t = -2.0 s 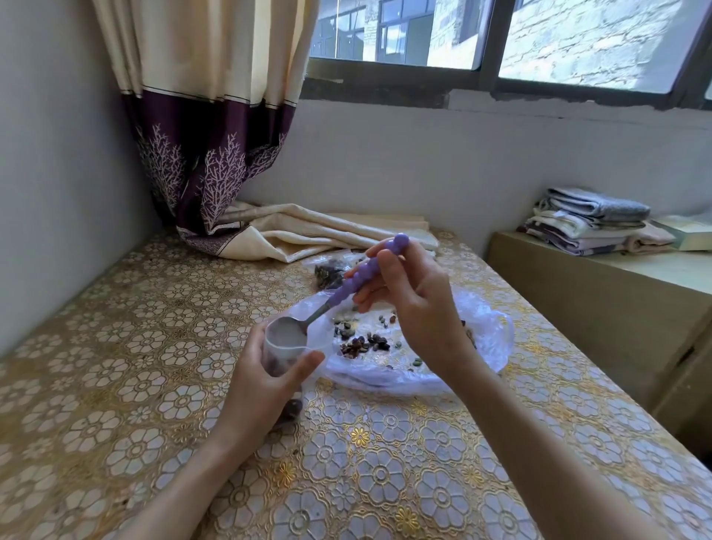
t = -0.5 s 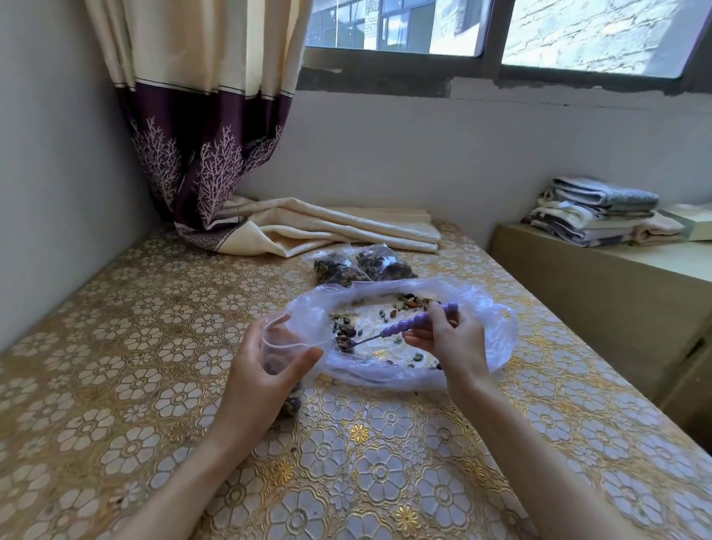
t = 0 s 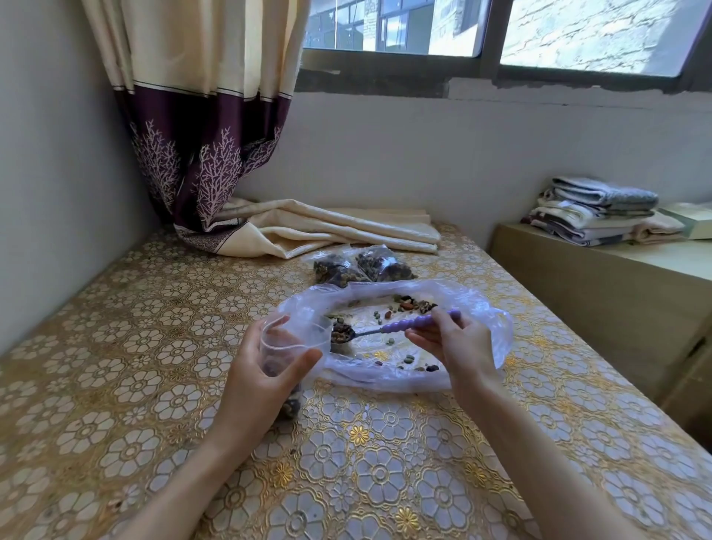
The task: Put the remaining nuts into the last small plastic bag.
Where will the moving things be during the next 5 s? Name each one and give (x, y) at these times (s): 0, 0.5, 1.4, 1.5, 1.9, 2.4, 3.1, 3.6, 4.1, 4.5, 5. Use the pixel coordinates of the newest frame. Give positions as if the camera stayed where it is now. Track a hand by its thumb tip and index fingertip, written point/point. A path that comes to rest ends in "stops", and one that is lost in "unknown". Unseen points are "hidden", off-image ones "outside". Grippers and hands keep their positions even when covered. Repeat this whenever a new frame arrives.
metal spoon with purple handle: (395, 326) (385, 289) (408, 303) (394, 300) (365, 311) (363, 315) (354, 281) (410, 275) (423, 313) (436, 297) (434, 301)
left hand: (318, 359)/(294, 313) (321, 357)/(296, 313) (307, 345)/(283, 311) (307, 345)/(281, 313) (307, 344)/(282, 312) (307, 345)/(284, 315) (312, 347)/(288, 316) (307, 346)/(284, 315) stops
right hand: (430, 311)/(414, 321) (439, 271)/(422, 280) (430, 276)/(427, 291) (416, 275)/(413, 288) (398, 289)/(389, 296) (397, 304)/(385, 308) (395, 244)/(384, 254) (451, 242)/(437, 256) (462, 290)/(447, 303) (470, 275)/(464, 286) (454, 290)/(452, 298)

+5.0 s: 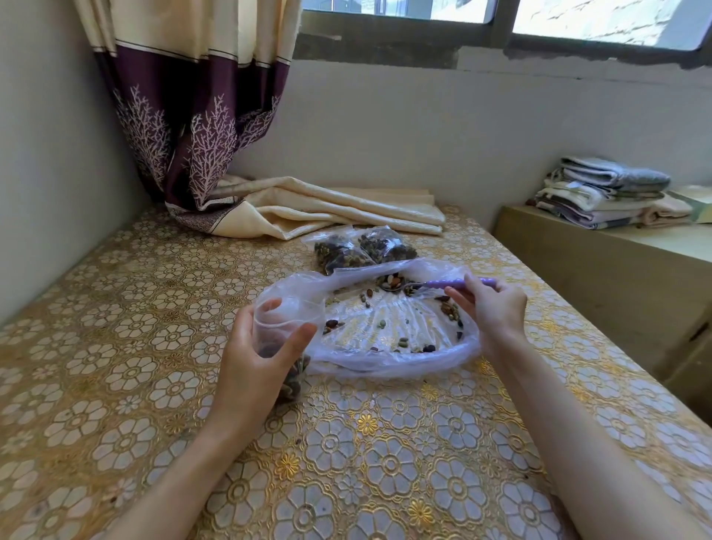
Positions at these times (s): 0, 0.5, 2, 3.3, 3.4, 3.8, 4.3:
metal spoon with purple handle: (443, 284) (420, 269) (464, 288) (388, 277) (373, 285) (420, 265) (505, 305)
left hand: (312, 330)/(286, 296) (321, 334)/(291, 300) (321, 336)/(300, 311) (324, 341)/(298, 312) (325, 343)/(299, 315) (325, 343)/(297, 310) (327, 344)/(304, 316)
right hand: (465, 273)/(462, 281) (466, 256)/(454, 264) (498, 270)/(491, 282) (436, 247)/(424, 258) (417, 254)/(406, 259) (473, 232)/(458, 247) (549, 262)/(542, 285)

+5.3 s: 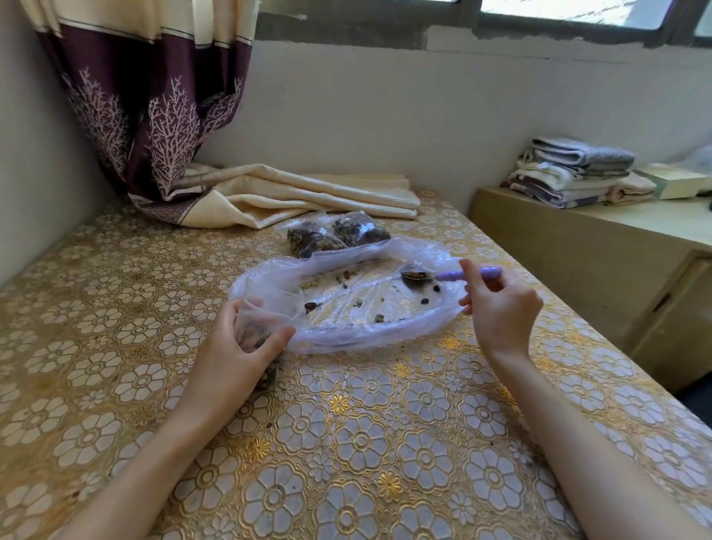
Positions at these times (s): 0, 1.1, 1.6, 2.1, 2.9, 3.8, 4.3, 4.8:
metal spoon with purple handle: (451, 275) (469, 291) (406, 276) (337, 284) (470, 275) (397, 297) (389, 257) (316, 262)
right hand: (468, 256)/(464, 274) (494, 284)/(487, 295) (447, 268)/(440, 274) (382, 286)/(367, 274) (504, 231)/(486, 252) (437, 262)/(423, 287) (438, 223)/(425, 244) (348, 225)/(347, 249)

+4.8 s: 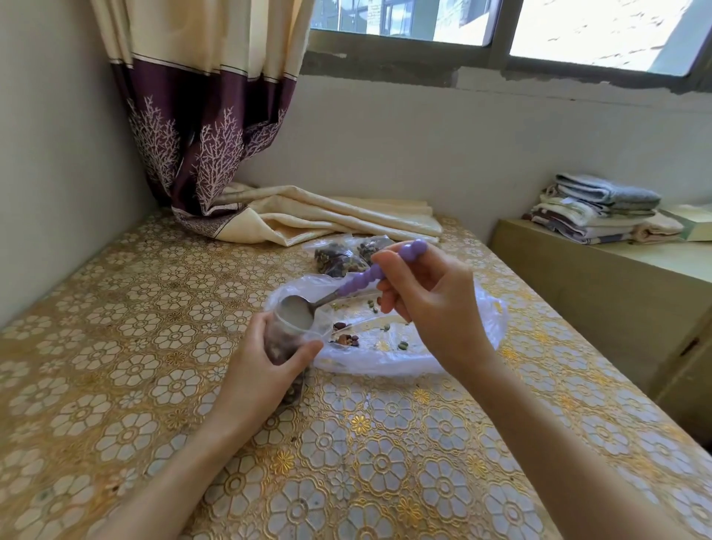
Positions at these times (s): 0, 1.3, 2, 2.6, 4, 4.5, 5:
metal spoon with purple handle: (350, 286) (373, 328) (400, 278) (366, 282) (368, 304) (338, 316) (357, 314)
small clear zip bag of nuts: (293, 353) (290, 352) (291, 351) (288, 354) (253, 337) (260, 338) (263, 338)
left hand: (324, 344)/(297, 316) (316, 341)/(294, 314) (318, 341)/(294, 314) (315, 339)/(293, 319) (262, 290)/(253, 279) (279, 311)/(266, 294) (283, 315)/(270, 300)
right hand: (383, 254)/(380, 276) (404, 303)/(395, 323) (446, 259)/(428, 276) (408, 254)/(395, 269) (396, 275)/(386, 298) (365, 298)/(346, 320) (390, 305)/(374, 315)

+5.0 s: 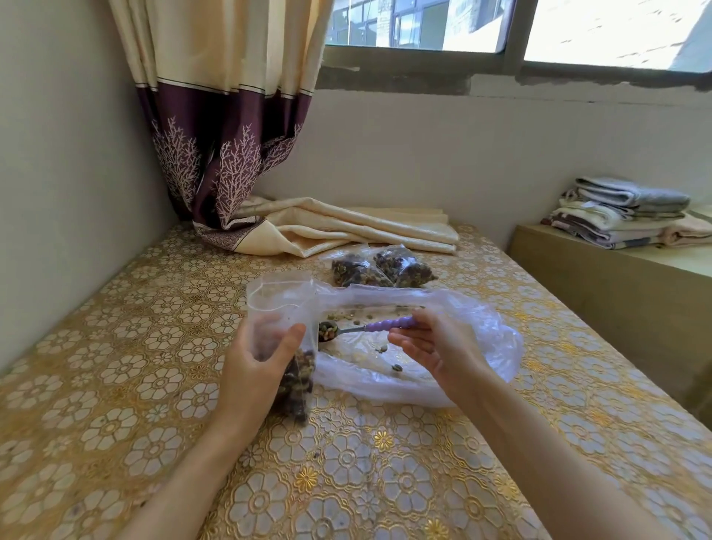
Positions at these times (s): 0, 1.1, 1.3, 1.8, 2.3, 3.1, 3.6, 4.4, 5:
metal spoon with purple handle: (377, 326) (357, 267) (407, 260) (427, 298) (393, 295) (375, 311) (412, 257) (453, 299) (437, 319)
left hand: (304, 329)/(290, 314) (324, 352)/(292, 322) (322, 349)/(287, 319) (314, 343)/(287, 322) (312, 341)/(286, 321) (310, 341)/(284, 320) (313, 344)/(293, 337) stops
right hand: (411, 317)/(394, 328) (401, 245)/(384, 254) (452, 235)/(429, 255) (451, 268)/(440, 290) (416, 264)/(408, 286) (405, 306)/(392, 312) (456, 235)/(434, 255) (483, 264)/(471, 289) (467, 287)/(455, 310)

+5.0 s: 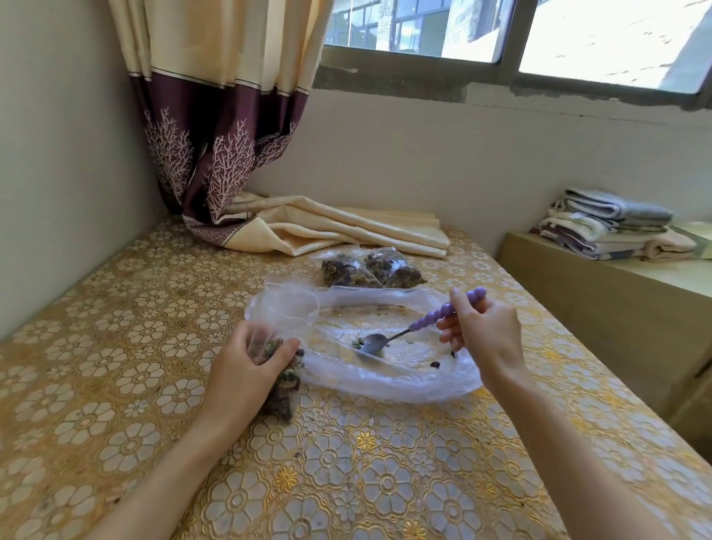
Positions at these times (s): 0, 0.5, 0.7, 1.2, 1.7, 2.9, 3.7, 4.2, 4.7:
metal spoon with purple handle: (424, 322) (362, 315) (356, 308) (385, 255) (363, 249) (332, 303) (336, 305) (326, 318) (358, 303)
small clear zip bag of nuts: (279, 351) (277, 349) (275, 348) (277, 346) (275, 347) (240, 335) (247, 335) (247, 342) (237, 340)
left hand: (299, 340)/(278, 338) (289, 333)/(271, 330) (288, 330)/(269, 324) (290, 333)/(274, 326) (287, 329)/(274, 325) (240, 307)/(247, 310) (250, 309)/(260, 306) (244, 313)/(260, 319) (240, 305)/(247, 306)
right hand: (454, 290)/(442, 313) (391, 296)/(376, 311) (384, 299)/(371, 306) (425, 237)/(409, 253) (405, 222)/(390, 234) (352, 288)/(337, 298) (358, 294)/(346, 298) (353, 301)/(339, 318) (388, 288)/(376, 302)

